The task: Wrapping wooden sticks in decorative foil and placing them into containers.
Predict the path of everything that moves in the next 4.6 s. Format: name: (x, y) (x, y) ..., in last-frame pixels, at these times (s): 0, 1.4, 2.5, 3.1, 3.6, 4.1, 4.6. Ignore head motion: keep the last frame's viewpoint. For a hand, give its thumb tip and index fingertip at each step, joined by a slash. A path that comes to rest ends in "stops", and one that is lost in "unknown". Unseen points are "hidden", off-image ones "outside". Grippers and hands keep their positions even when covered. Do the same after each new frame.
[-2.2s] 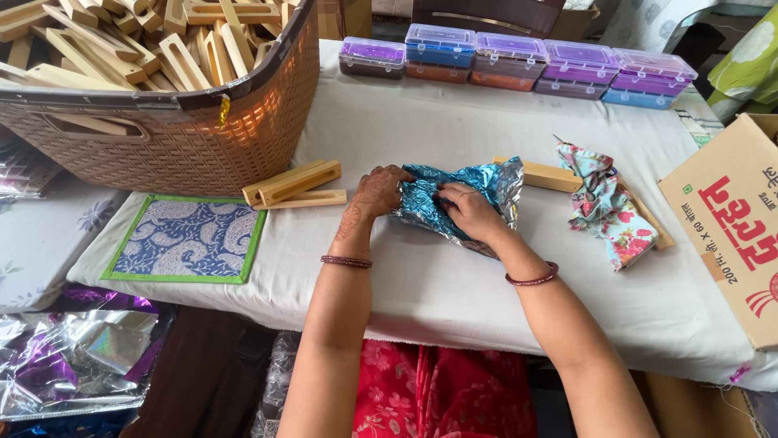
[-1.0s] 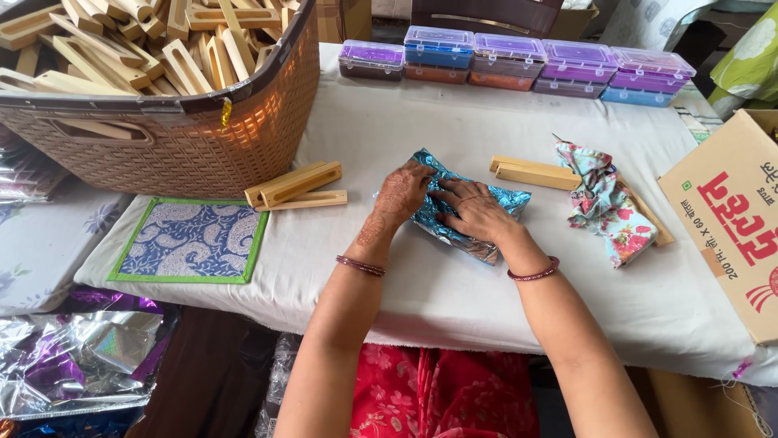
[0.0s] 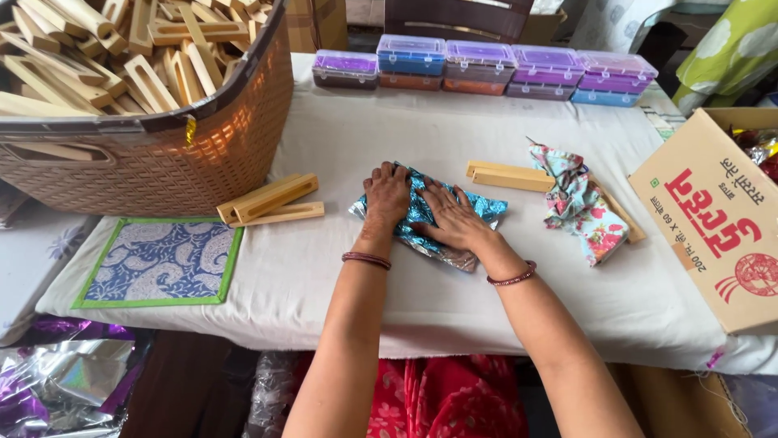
blue-handled scissors: hidden hidden (552, 165) (519, 221) (538, 219) (526, 211) (521, 207)
light blue floral cloth: (577, 202) (576, 182) (627, 201) stops
left hand: (410, 182)/(406, 173) (429, 189)/(418, 178) (450, 202)/(419, 177) (462, 218)/(428, 174) (464, 231)/(440, 183) (462, 237)/(440, 182) (464, 238)/(435, 174)
right hand: (413, 226)/(422, 187) (620, 173)/(625, 154) (558, 177)/(571, 171) (526, 257)/(551, 217) (534, 251)/(573, 229) (522, 241)/(560, 219) (520, 235)/(554, 210)

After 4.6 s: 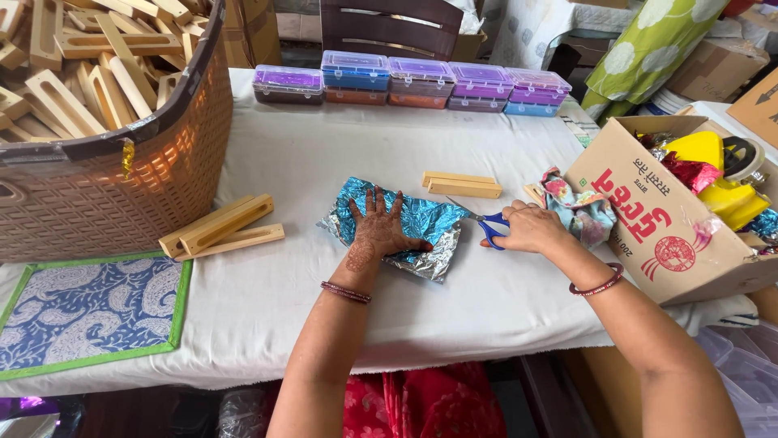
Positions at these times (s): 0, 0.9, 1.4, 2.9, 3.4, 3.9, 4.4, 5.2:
blue-handled scissors: (481, 220) (478, 219) (475, 219) (461, 222) (460, 224) hidden hidden (416, 197)
left hand: (432, 254)/(398, 194) (434, 256)/(398, 195) (434, 255)/(403, 193) (435, 255)/(395, 187) (435, 255)/(395, 184) (435, 253)/(379, 185) (425, 228)/(370, 190) (392, 222)/(365, 188)
right hand: (483, 247)/(510, 221) (478, 239)/(502, 225) (475, 230)/(492, 220) (457, 226)/(472, 207) (457, 226)/(471, 201) (448, 217)/(458, 195) (447, 221)/(451, 214) (424, 215)/(435, 193)

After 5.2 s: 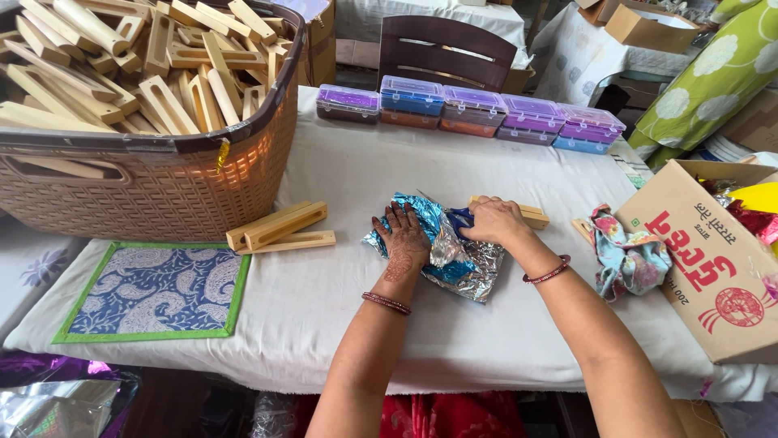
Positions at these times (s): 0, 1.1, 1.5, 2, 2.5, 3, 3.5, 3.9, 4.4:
blue and silver foil sheet: (435, 246) (440, 246) (436, 247) (435, 250) (435, 259) (446, 246) (441, 242) (439, 241) (455, 239)
blue and silver foil piece: hidden hidden hidden hidden (466, 217) (576, 248) (605, 244) (605, 252) (590, 240)
blue-handled scissors: (455, 215) (444, 210) (432, 200) (430, 218) (461, 248) (582, 264) (591, 249) (594, 252) hidden
left hand: (427, 238)/(405, 202) (423, 234)/(410, 200) (430, 240)/(418, 199) (434, 237)/(434, 203) (442, 257)/(427, 195) (437, 262)/(431, 212) (447, 258)/(448, 207) (451, 248)/(449, 206) (474, 257)/(456, 221)
right hand: (461, 233)/(473, 213) (452, 223)/(468, 213) (443, 215)/(455, 202) (431, 226)/(433, 209) (467, 263)/(481, 247) (583, 275)/(604, 276) (597, 264)/(620, 255) (601, 270)/(622, 256) (570, 261)/(587, 255)

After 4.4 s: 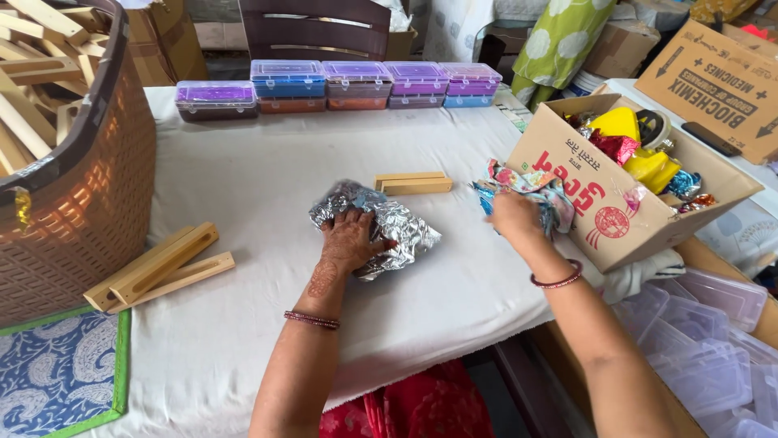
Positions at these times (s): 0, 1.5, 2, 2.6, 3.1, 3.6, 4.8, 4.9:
blue and silver foil piece: (496, 201) (529, 218) stops
pair of slotted wooden sticks: (413, 184) (360, 238) (366, 243) (365, 242) (364, 231) hidden hidden hidden
left hand: (396, 242)/(371, 209) (343, 275)/(334, 220) (338, 262)/(340, 232) (355, 264)/(333, 221) (340, 245)/(335, 234) (336, 237)/(338, 229) (323, 233)/(348, 225) (323, 232)/(348, 223)
right hand: (488, 220)/(501, 211) (371, 250)/(355, 227) (377, 254)/(365, 223) (383, 247)/(377, 235) (395, 234)/(390, 216) (397, 232)/(390, 219) (387, 213)/(384, 210) (375, 224)/(374, 218)

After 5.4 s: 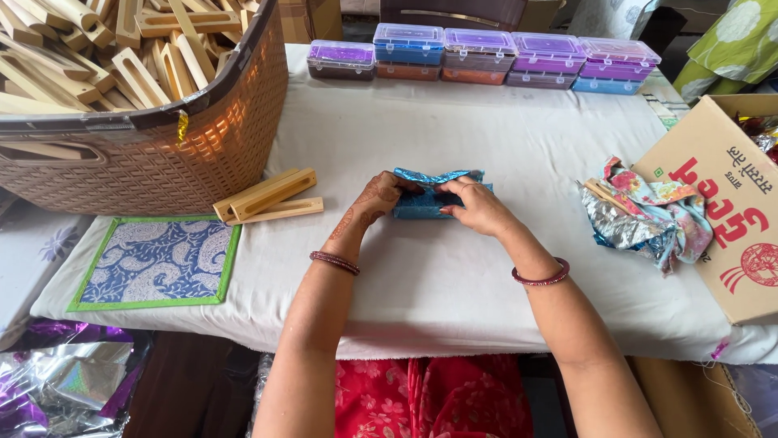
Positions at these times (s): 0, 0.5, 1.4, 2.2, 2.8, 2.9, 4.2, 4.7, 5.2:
left hand: (392, 196)/(418, 189) (401, 187)/(392, 181) (399, 192)/(389, 175) (418, 224)/(408, 222) (443, 210)/(439, 195) (443, 208)/(436, 194) (435, 188)/(423, 192) (423, 207)/(420, 188) (414, 193)/(410, 193)
right hand: (441, 213)/(438, 190) (445, 216)/(439, 193) (440, 209)/(443, 185) (445, 220)/(445, 191) (463, 177)/(446, 175) (464, 173)/(448, 175) (460, 228)/(455, 201) (458, 206)/(456, 194) (462, 197)/(470, 191)

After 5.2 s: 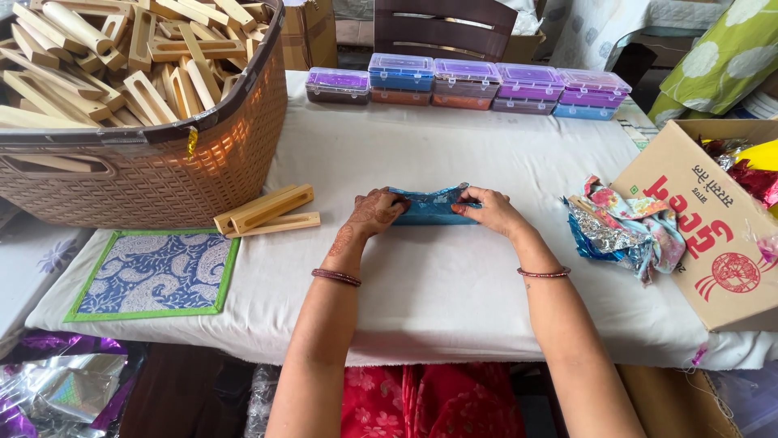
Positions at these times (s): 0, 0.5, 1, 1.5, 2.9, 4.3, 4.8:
left hand: (408, 204)/(404, 205) (406, 207)/(400, 207) (404, 209)/(397, 193) (393, 214)/(397, 206) (407, 212)/(409, 197) (400, 214)/(401, 205) (399, 213)/(400, 206)
right hand: (453, 209)/(461, 203) (458, 202)/(456, 203) (457, 201)/(459, 199) (455, 210)/(449, 205) (453, 210)/(451, 208) (455, 211)/(450, 207) (443, 231)/(448, 216)

